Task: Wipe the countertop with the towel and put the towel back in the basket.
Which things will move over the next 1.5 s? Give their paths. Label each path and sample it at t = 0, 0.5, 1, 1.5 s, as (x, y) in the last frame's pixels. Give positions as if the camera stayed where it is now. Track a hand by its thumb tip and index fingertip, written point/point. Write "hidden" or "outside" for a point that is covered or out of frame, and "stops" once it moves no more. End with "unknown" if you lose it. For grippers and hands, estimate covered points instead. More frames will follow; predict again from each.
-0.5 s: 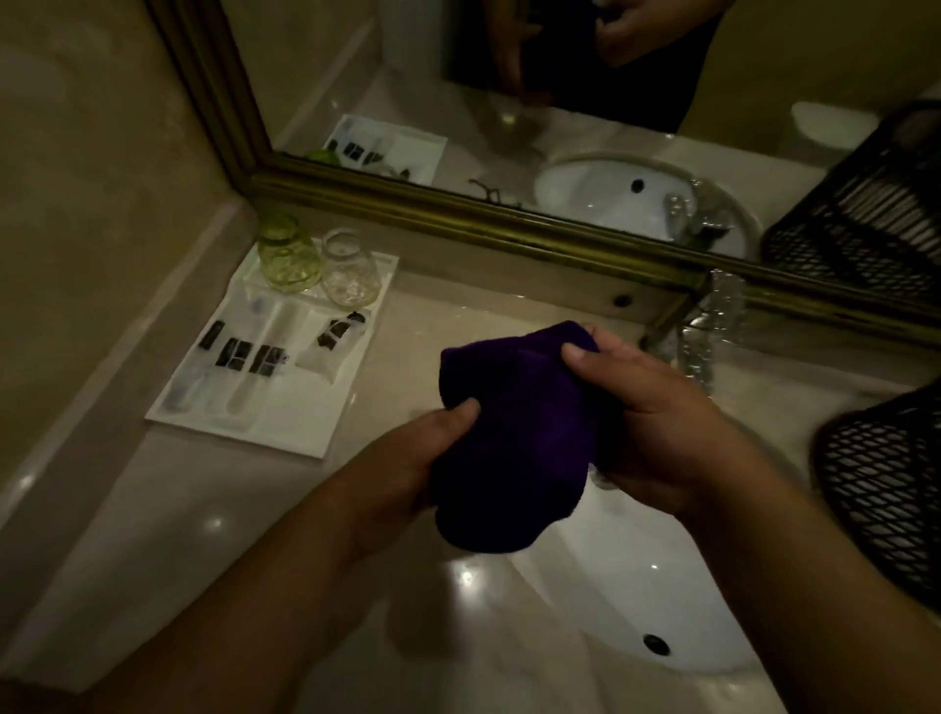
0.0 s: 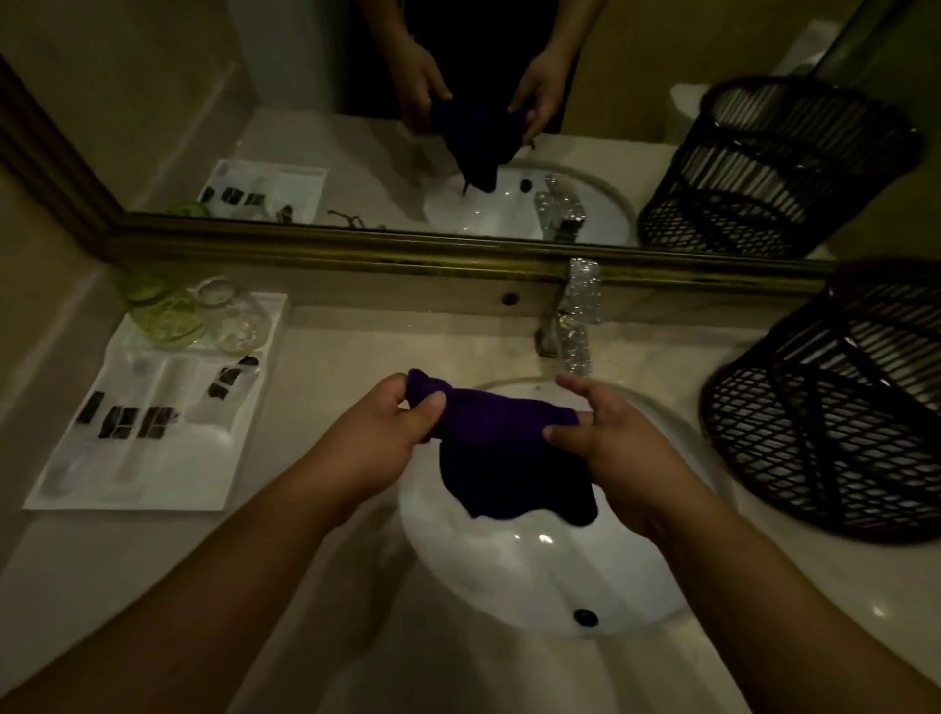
purple towel: (512, 453) (636, 441) (799, 483) outside
left hand: (437, 385)/(444, 386) (562, 357)/(558, 352) (722, 421)/(739, 416) outside
right hand: (544, 436)/(553, 374) (710, 423)/(712, 375) (921, 521)/(934, 526) outside

